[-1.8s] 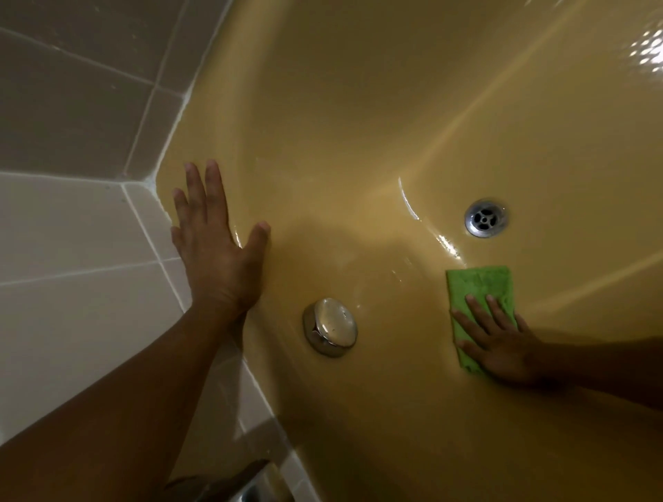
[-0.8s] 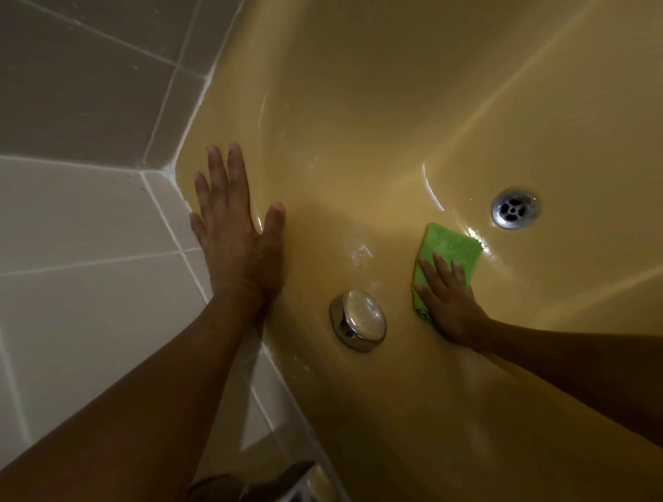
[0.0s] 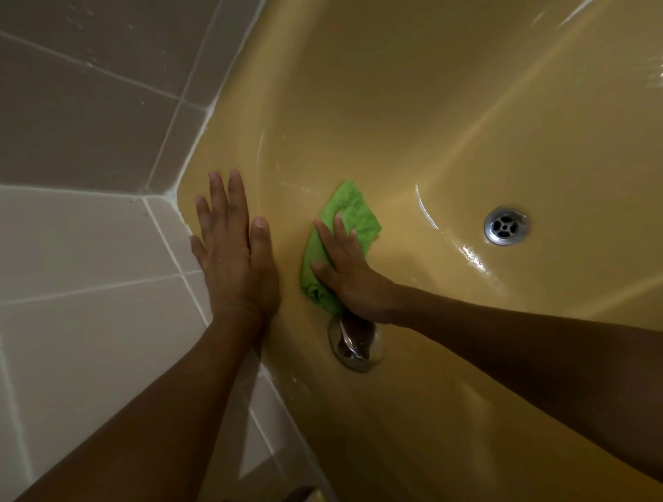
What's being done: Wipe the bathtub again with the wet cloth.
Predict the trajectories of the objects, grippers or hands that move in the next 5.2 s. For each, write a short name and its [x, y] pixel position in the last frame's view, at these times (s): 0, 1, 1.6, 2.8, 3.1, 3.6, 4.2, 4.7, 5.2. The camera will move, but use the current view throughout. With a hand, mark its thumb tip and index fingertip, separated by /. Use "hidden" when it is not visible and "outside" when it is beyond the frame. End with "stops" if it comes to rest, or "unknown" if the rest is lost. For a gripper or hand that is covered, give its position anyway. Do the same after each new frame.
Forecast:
green cleaning cloth: [338, 242] [379, 236] [342, 258] [423, 333] [356, 323] [346, 328] [319, 259] [301, 146] [367, 167]
left hand: [255, 217]/[228, 172] [251, 215]/[225, 173] [240, 206]/[218, 165] [240, 205]/[220, 164] [241, 205]/[221, 165] [241, 204]/[221, 164] [237, 199]/[218, 158] [235, 185]/[220, 140] [259, 146]/[233, 88]
right hand: [312, 262]/[319, 220] [352, 226]/[375, 215] [323, 280]/[333, 236] [418, 308]/[409, 287] [371, 342]/[349, 280] [367, 358]/[334, 307] [312, 276]/[302, 228] [279, 180]/[289, 124] [346, 170]/[374, 138]

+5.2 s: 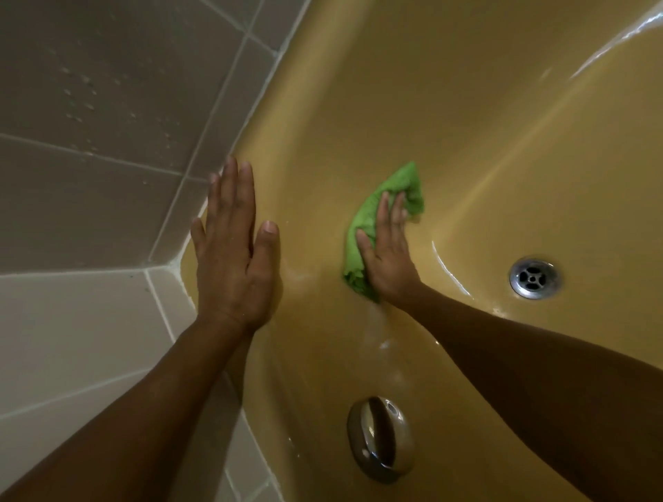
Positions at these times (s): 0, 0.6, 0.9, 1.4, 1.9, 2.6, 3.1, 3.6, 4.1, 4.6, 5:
green cleaning cloth: [380, 225] [344, 281] [334, 201] [436, 189] [397, 224] [453, 27] [506, 22] [474, 134] [459, 30] outside outside
left hand: [267, 219]/[240, 163] [284, 162]/[275, 96] [277, 152]/[285, 87] [333, 86]/[345, 8] [355, 62]/outside [359, 30]/outside [364, 37]/outside outside outside outside outside
right hand: [358, 229]/[386, 195] [328, 294]/[339, 247] [312, 219]/[338, 170] [411, 193]/[446, 172] [368, 241]/[397, 216] [426, 72]/outside [480, 42]/outside [451, 146]/[489, 110] [433, 82]/outside outside outside

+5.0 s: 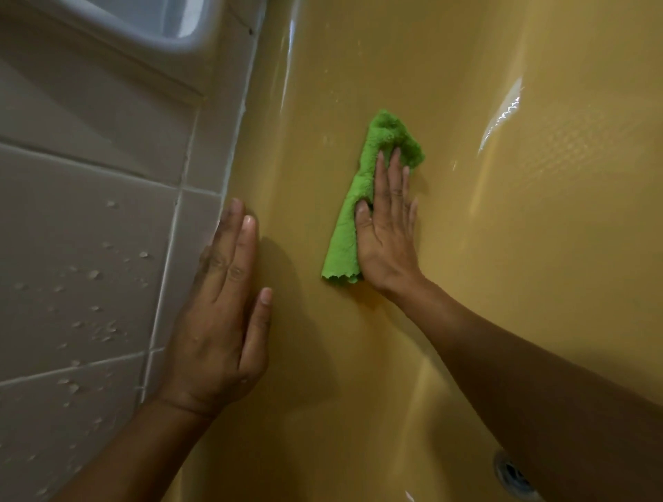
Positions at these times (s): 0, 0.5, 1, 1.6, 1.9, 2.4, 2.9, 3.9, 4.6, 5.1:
green cleaning cloth: [370, 189] [393, 302] [325, 227] [381, 62] [438, 116] [401, 221] [352, 25] [467, 46] [450, 113] [397, 61]
left hand: [264, 286]/[243, 217] [267, 264]/[250, 198] [269, 215]/[254, 149] [284, 166]/[271, 95] [290, 152]/[281, 73] [297, 118]/[295, 34] [311, 55]/outside [324, 26]/outside [326, 16]/outside outside
right hand: [363, 201]/[385, 154] [377, 313]/[402, 276] [318, 263]/[310, 206] [375, 63]/[395, 12] [431, 114]/[452, 79] [380, 233]/[401, 197] [340, 68]/outside [460, 45]/[481, 11] [432, 120]/[455, 84] [385, 92]/[389, 34]

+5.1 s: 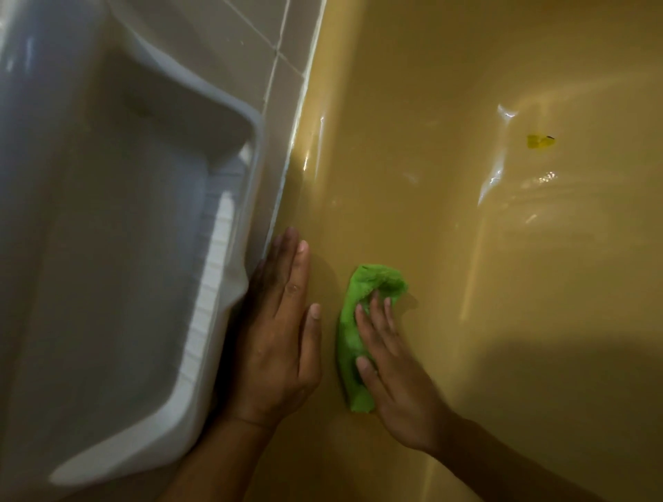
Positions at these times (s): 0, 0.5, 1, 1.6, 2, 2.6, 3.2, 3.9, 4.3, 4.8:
green cleaning cloth: [365, 326] [347, 214] [402, 127] [454, 177] [438, 238] [389, 113] [435, 81] [458, 164] [425, 133] outside
left hand: [309, 300]/[298, 245] [317, 268]/[306, 211] [345, 163]/[328, 103] [355, 129]/[346, 48] [357, 120]/[346, 42] [361, 90]/[345, 28] [368, 83]/[349, 20] [364, 78]/[349, 9] [366, 61]/outside [375, 36]/outside
right hand: [356, 352]/[357, 304] [344, 245]/[340, 189] [390, 143]/[403, 90] [444, 186]/[458, 151] [424, 250]/[436, 219] [381, 142]/[387, 86] [425, 89]/[441, 44] [445, 173]/[460, 140] [417, 156]/[421, 110] [407, 21]/outside

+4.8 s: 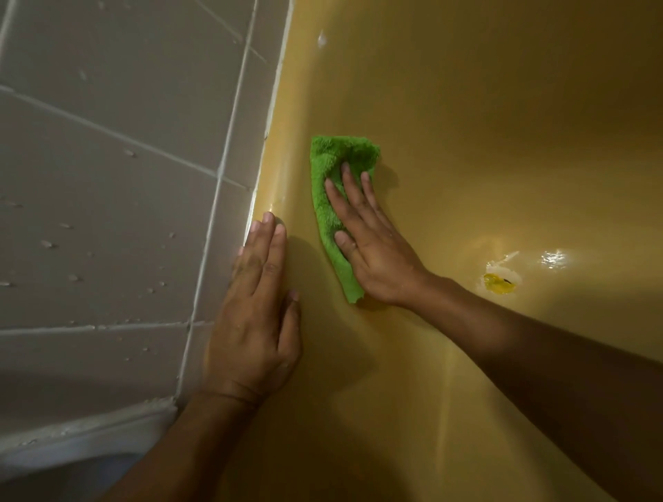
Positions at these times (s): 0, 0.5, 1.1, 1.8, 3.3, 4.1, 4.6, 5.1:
green cleaning cloth: [339, 204] [372, 155] [401, 155] [464, 203] [516, 153] [464, 50] outside [524, 71]
left hand: [292, 289]/[275, 224] [295, 277]/[277, 209] [299, 269]/[276, 204] [300, 260]/[283, 185] [548, 307]/[475, 302] [585, 313]/[497, 318] [591, 310]/[516, 324] [659, 314]/[558, 328]
right hand: [336, 230]/[333, 180] [359, 178]/[365, 126] [387, 183]/[394, 130] [462, 237]/[454, 192] [525, 203]/[476, 184] [499, 79]/[439, 101] outside/[484, 29] [574, 99]/[505, 136]

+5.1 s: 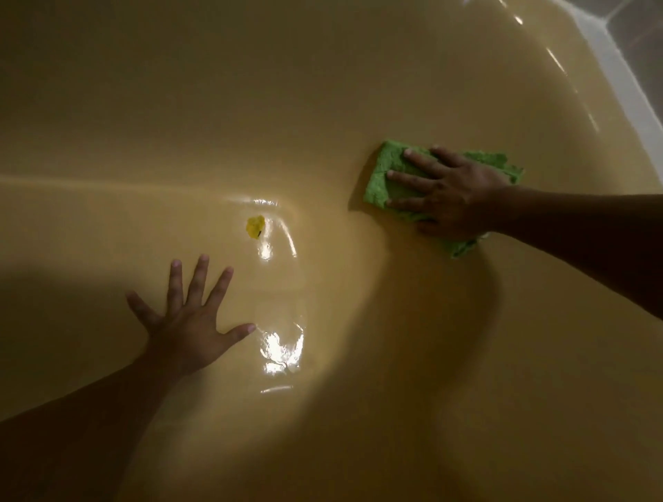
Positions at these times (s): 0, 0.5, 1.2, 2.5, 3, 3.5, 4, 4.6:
green cleaning cloth: [437, 190] [525, 309] [353, 254] [311, 346] [278, 338] [260, 335] [328, 289] [167, 299]
left hand: [256, 320]/[227, 266] [237, 366]/[208, 301] [230, 372]/[207, 299] [252, 336]/[255, 325] [230, 317]/[221, 319] [179, 350]/[189, 297] [116, 400]/[118, 325] [75, 358]/[56, 299]
right hand: [416, 226]/[388, 197] [513, 343]/[465, 310] [326, 269]/[319, 245] [360, 370]/[356, 358] [370, 303]/[360, 302] [261, 368]/[235, 336] [313, 301]/[304, 268] [152, 319]/[137, 283]

